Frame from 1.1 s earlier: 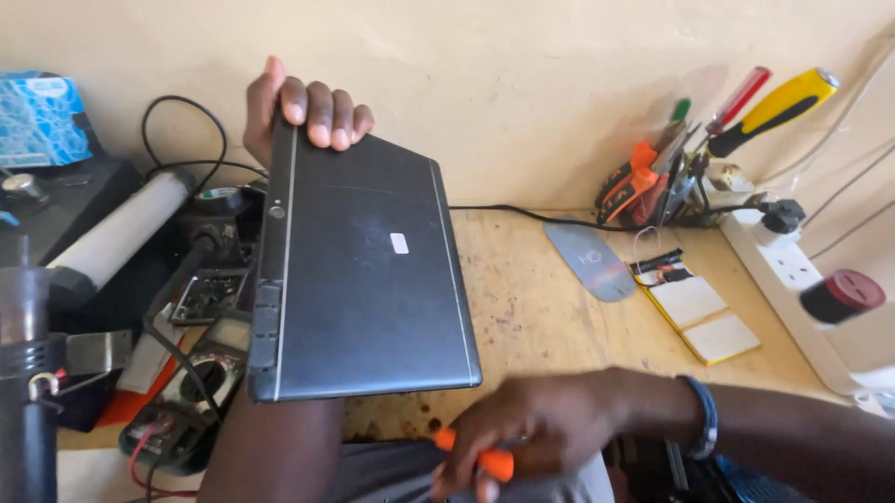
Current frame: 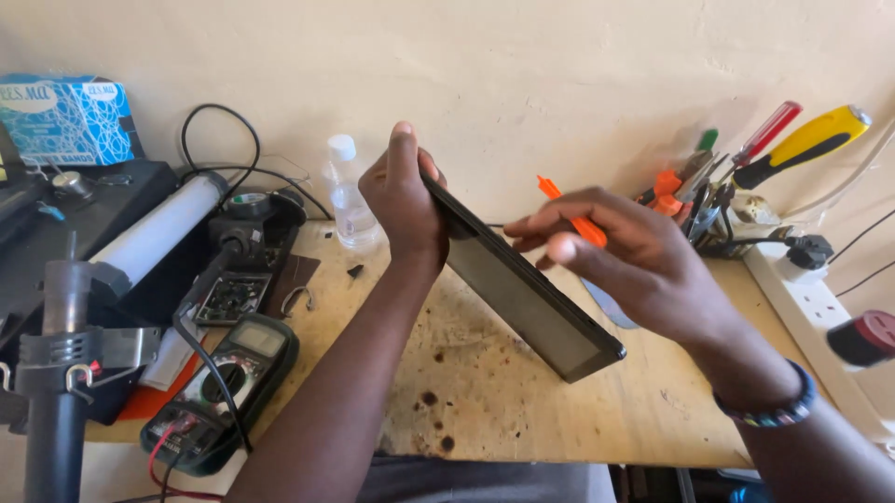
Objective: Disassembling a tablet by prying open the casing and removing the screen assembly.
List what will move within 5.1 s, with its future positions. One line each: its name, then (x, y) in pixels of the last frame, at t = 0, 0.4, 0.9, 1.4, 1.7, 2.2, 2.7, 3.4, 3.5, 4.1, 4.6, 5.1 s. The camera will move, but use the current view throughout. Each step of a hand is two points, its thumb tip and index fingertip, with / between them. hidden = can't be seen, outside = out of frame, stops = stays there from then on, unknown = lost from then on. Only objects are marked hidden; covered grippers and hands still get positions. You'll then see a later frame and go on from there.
black tablet back cover: hidden hidden (493, 278) (487, 310) (482, 317) (479, 318) (481, 312) (487, 324) (489, 321) (491, 305) (550, 282) (538, 221)
tablet screen assembly with circuit board: (520, 291) (497, 280) (489, 287) (484, 319) (481, 323) (479, 324) (482, 318) (484, 332) stops
orange plastic pry tool: (573, 212) (571, 237) (527, 259) (507, 311) (587, 259) (602, 256) (584, 250) (564, 242) (567, 246) (586, 247) (589, 244) (627, 211)
left hand: (405, 133)/(435, 185) (388, 153)/(424, 197) (390, 195)/(420, 185) (412, 228)/(412, 230) (422, 248)/(419, 244) (407, 252)/(405, 265) (400, 229)/(376, 264) (405, 246)/(372, 287) (407, 239)/(378, 282) (427, 200)/(424, 229) (525, 157)/(516, 183) (413, 166)/(424, 182)
right hand: (549, 251)/(526, 232) (594, 328)/(535, 241) (537, 330)/(487, 256) (541, 381)/(491, 329) (551, 294)/(571, 262) (561, 274)/(585, 268) (549, 261)/(565, 250) (543, 264)/(546, 257) (546, 264)/(548, 259) (580, 274)/(564, 264) (572, 264)/(563, 258) (621, 249)/(592, 217)

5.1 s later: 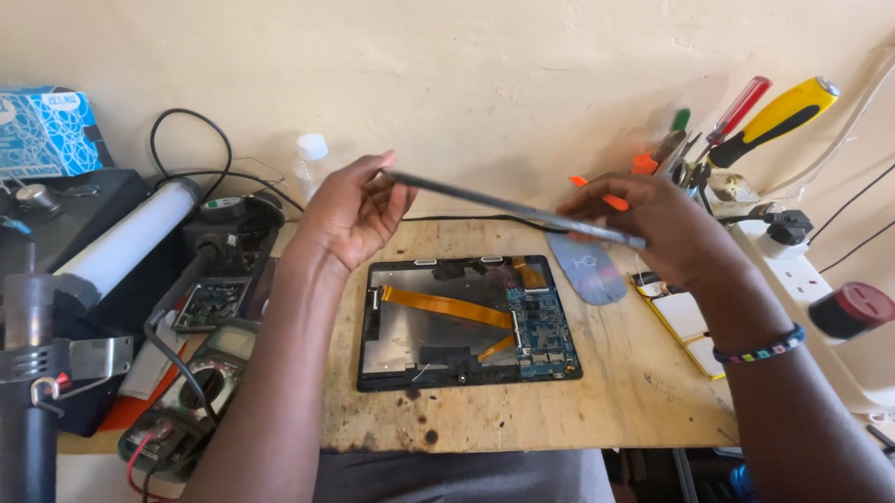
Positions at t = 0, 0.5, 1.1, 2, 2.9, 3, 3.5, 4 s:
black tablet back cover: (515, 210) (477, 180) (459, 180) stops
orange plastic pry tool: (603, 196) (594, 195) (584, 180) (733, 149) (701, 170) (698, 176) (702, 166) hidden
left hand: (387, 160)/(400, 176) (367, 192)/(390, 214) (426, 196)/(436, 213) (484, 241)/(499, 221) (440, 221)/(451, 215) (437, 219)/(448, 215) (431, 219)/(440, 216) (428, 218)/(438, 221)
right hand: (598, 233)/(569, 203) (561, 195)/(557, 187) (559, 185)/(549, 170) (712, 148)/(767, 126) (699, 162)/(713, 144) (705, 168)/(713, 145) (711, 159)/(715, 136) (688, 154)/(671, 152)

